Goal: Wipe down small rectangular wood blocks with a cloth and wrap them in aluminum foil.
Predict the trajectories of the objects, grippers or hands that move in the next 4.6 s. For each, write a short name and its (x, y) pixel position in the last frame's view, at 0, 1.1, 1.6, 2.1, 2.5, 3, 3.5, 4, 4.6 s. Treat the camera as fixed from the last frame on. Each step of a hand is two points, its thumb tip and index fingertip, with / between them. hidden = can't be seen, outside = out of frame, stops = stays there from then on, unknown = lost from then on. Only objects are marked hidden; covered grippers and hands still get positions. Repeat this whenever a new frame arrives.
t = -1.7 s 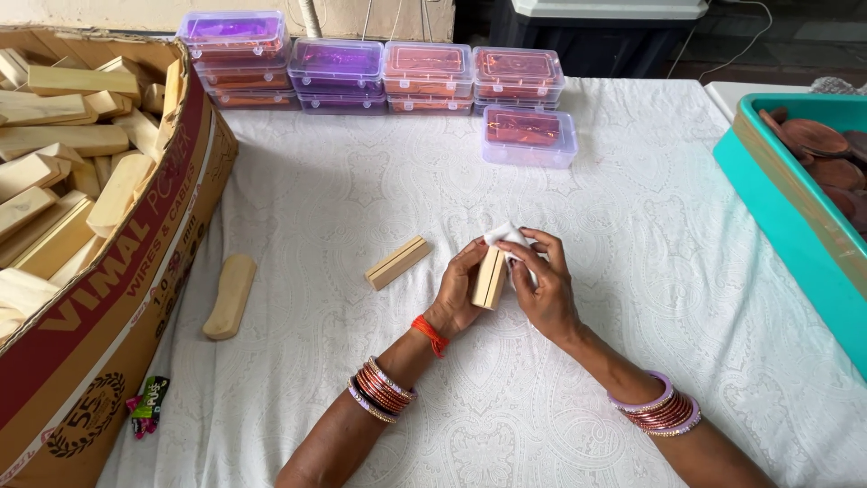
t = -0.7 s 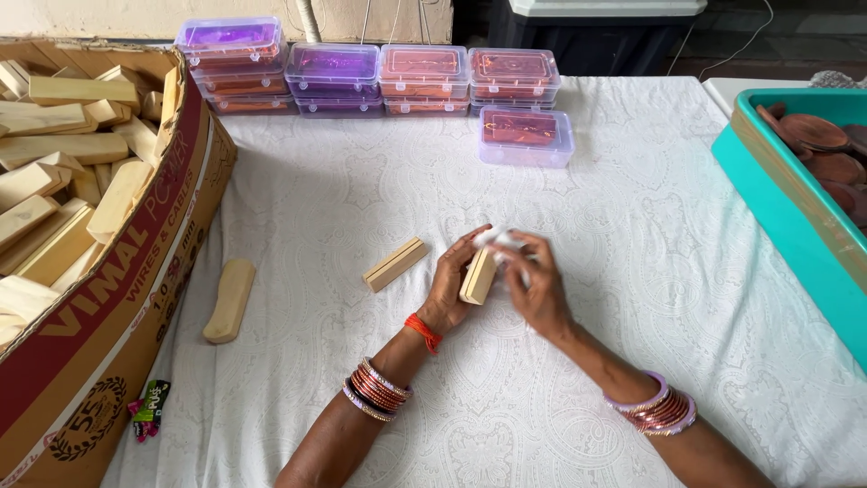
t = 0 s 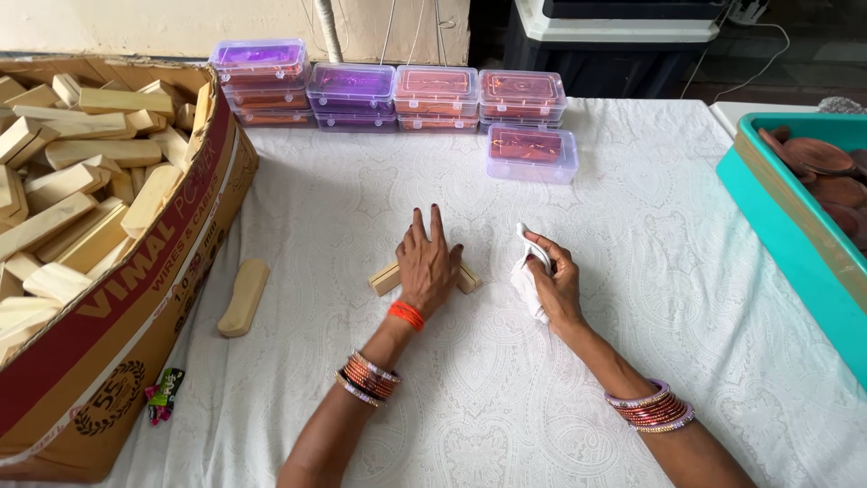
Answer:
grooved rectangular wood block: (459, 274) (464, 276) (436, 278) (473, 244) (493, 257) (492, 261) (492, 262) (483, 249) (490, 263)
grooved rectangular wood block: (389, 278) (453, 259) (404, 247) stops
small white cloth: (530, 274) (531, 274) (531, 273) (515, 262) (513, 228) (516, 229) (512, 234) (483, 243) (508, 229)
left hand: (458, 246)/(432, 203) (444, 282)/(445, 251) (431, 287)/(409, 288) (461, 217)/(481, 243) (486, 245)/(504, 233) (461, 224)/(500, 234) (457, 221)/(500, 233) (438, 219)/(490, 221) (459, 226)/(497, 240)
right hand: (528, 262)/(525, 237) (529, 262)/(525, 238) (530, 260)/(526, 236) (517, 265)/(509, 244) (516, 253)/(505, 230) (525, 253)/(504, 228) (516, 257)/(500, 235) (503, 270)/(484, 249) (522, 260)/(506, 232)

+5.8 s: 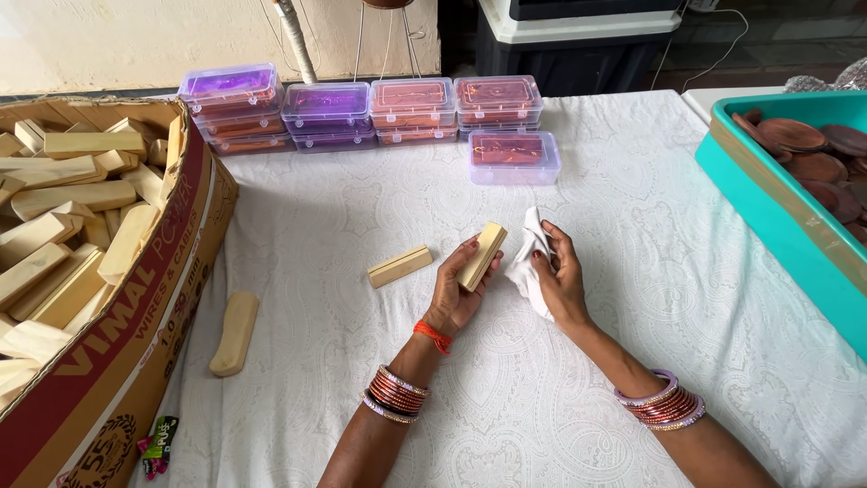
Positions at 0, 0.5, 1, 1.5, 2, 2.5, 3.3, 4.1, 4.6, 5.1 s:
grooved rectangular wood block: (482, 256) (496, 270) (477, 261) (462, 259) (477, 263) (477, 287) hidden (461, 290) (454, 244) (452, 246)
small white cloth: (530, 262) (529, 260) (512, 255) (533, 249) (544, 251) (490, 254) (480, 268) (474, 264) (452, 291) (445, 305)
left hand: (475, 247)/(484, 236) (497, 256)/(509, 248) (479, 250)/(484, 237) (461, 247)/(466, 238) (473, 249)/(472, 230) (444, 243)/(496, 248) (418, 244)/(476, 240) (445, 241)/(485, 244) (440, 243)/(447, 223) (435, 238)/(453, 226)
right hand: (533, 256)/(543, 220) (542, 250)/(545, 222) (509, 272)/(521, 236) (555, 236)/(549, 233) (548, 241)/(559, 235) (484, 291)/(479, 249) (476, 298)/(459, 298) (469, 298)/(461, 261) (452, 336)/(447, 284) (444, 361)/(441, 292)

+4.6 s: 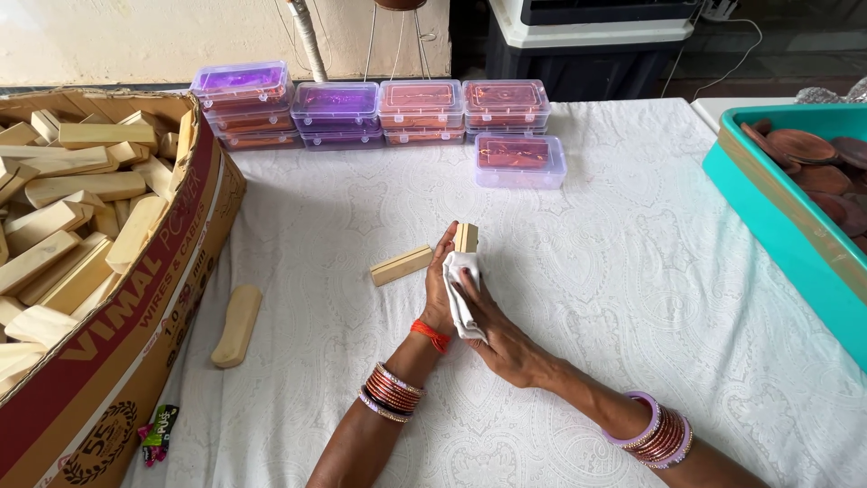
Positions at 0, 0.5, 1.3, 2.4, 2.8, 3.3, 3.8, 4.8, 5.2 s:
grooved rectangular wood block: (465, 244) (462, 245) (477, 283) (471, 247) (476, 266) (483, 290) (491, 293) (479, 290) (471, 248)
small white cloth: (462, 290) (455, 304) (498, 283) (466, 291) (478, 277) (499, 255) (515, 246) (495, 258) (459, 301)
left hand: (451, 243)/(458, 223) (445, 237)/(463, 226) (483, 251)/(490, 237) (455, 248)/(465, 230) (469, 253)/(486, 242) (489, 260)/(505, 251) (490, 259)/(506, 246) (481, 254)/(500, 252) (448, 239)/(475, 232)
right hand: (461, 335)/(457, 283) (452, 359)/(451, 290) (488, 299)/(503, 251) (466, 328)/(476, 274) (471, 312)/(493, 256) (475, 293)/(499, 237) (492, 283)/(516, 232) (480, 292)/(493, 239) (482, 294)/(499, 242)

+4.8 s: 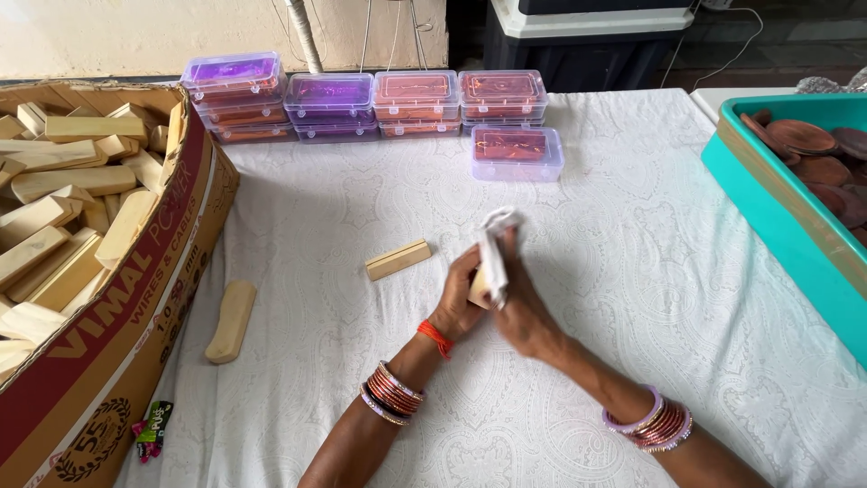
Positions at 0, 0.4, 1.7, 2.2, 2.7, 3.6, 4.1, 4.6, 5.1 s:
grooved rectangular wood block: (480, 286) (472, 243) hidden (480, 241) hidden hidden hidden (450, 237) (478, 268)
small white cloth: (496, 253) (458, 297) (474, 273) (467, 285) (486, 268) (474, 271) (467, 277) (467, 284) (510, 265)
left hand: (481, 250)/(501, 247) (447, 234)/(475, 228) (443, 239)/(492, 237) (432, 241)/(477, 235) (456, 245)/(495, 247) (464, 253)/(481, 239) (444, 245)/(472, 232) (445, 242)/(468, 238) (491, 255)/(492, 228)
right hand: (480, 288)/(494, 234) (482, 290)/(500, 238) (460, 310)/(466, 262) (454, 338)/(462, 278) (466, 307)/(503, 241) (458, 321)/(470, 263) (474, 313)/(466, 274) (465, 321)/(471, 265) (503, 292)/(513, 245)

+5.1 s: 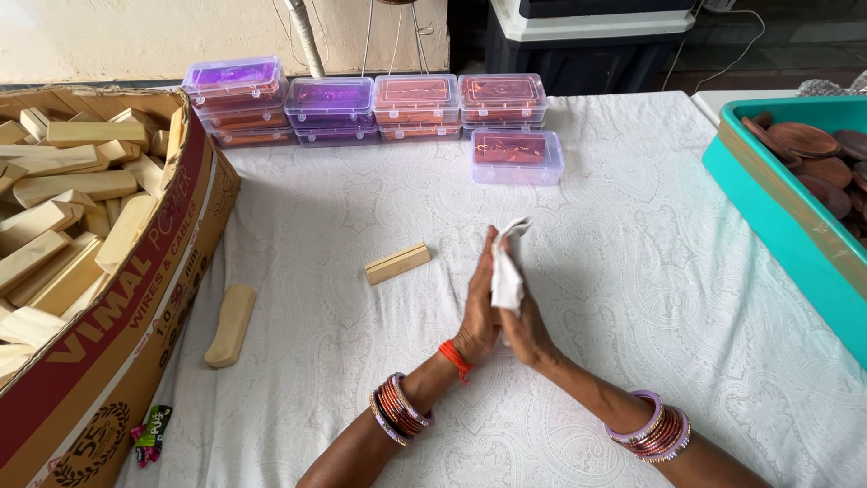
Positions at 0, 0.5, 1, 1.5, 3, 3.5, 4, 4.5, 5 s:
grooved rectangular wood block: (476, 269) (509, 306) (475, 239) (462, 246) (498, 297) (472, 238) (467, 245) (491, 238) (505, 301)
small white cloth: (508, 266) (521, 254) (477, 287) (464, 308) (518, 254) (475, 293) (469, 303) (489, 280) (525, 262)
left hand: (489, 255)/(490, 229) (501, 264)/(509, 239) (460, 240)/(471, 216) (434, 230)/(460, 212) (501, 261)/(511, 230) (460, 240)/(465, 222) (445, 235)/(464, 216) (463, 246)/(494, 237) (500, 261)/(519, 247)
right hand: (501, 292)/(511, 245) (510, 272)/(518, 231) (465, 322)/(479, 263) (456, 350)/(469, 281) (500, 279)/(517, 234) (470, 327)/(477, 268) (470, 332)/(479, 273) (484, 300)/(496, 256) (505, 280)/(527, 227)

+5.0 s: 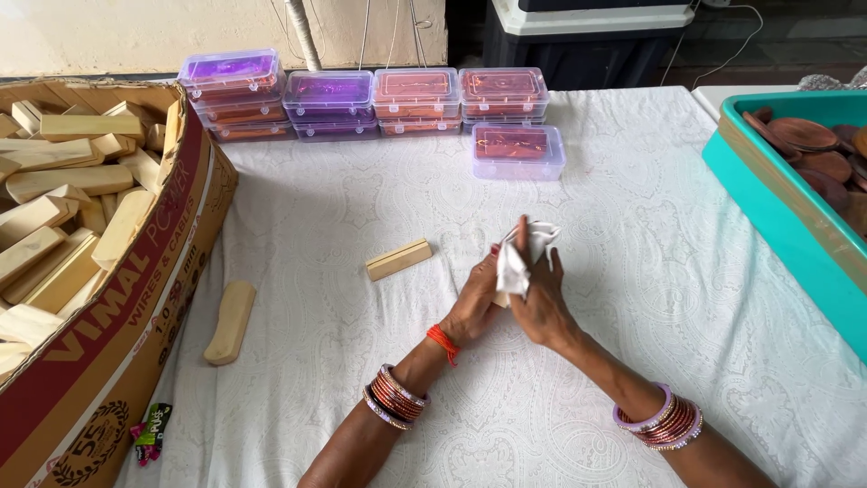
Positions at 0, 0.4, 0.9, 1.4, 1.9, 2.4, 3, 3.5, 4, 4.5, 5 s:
grooved rectangular wood block: (503, 296) (494, 240) (514, 273) (519, 281) (492, 261) (465, 241) (463, 242) (489, 236) (509, 297) (510, 293) hidden
small white cloth: (523, 256) (504, 280) (545, 254) (548, 243) (500, 268) (464, 306) (464, 310) (487, 285) (530, 252) (538, 246) (501, 268)
left hand: (499, 256)/(517, 242) (487, 244)/(505, 226) (513, 256)/(518, 233) (512, 261)/(523, 239) (476, 250)/(490, 232) (442, 240)/(461, 219) (438, 236)/(459, 218) (476, 256)/(484, 238) (501, 260)/(520, 247) (490, 253)/(523, 247) (470, 248)/(506, 245)
right hand: (503, 275)/(525, 222) (492, 292)/(514, 244) (526, 283)/(542, 238) (529, 269)/(544, 225) (498, 293)/(497, 243) (475, 339)/(458, 283) (474, 339)/(455, 285) (495, 308)/(501, 257) (523, 285)/(534, 227) (523, 276)/(539, 221) (507, 292)/(513, 236)

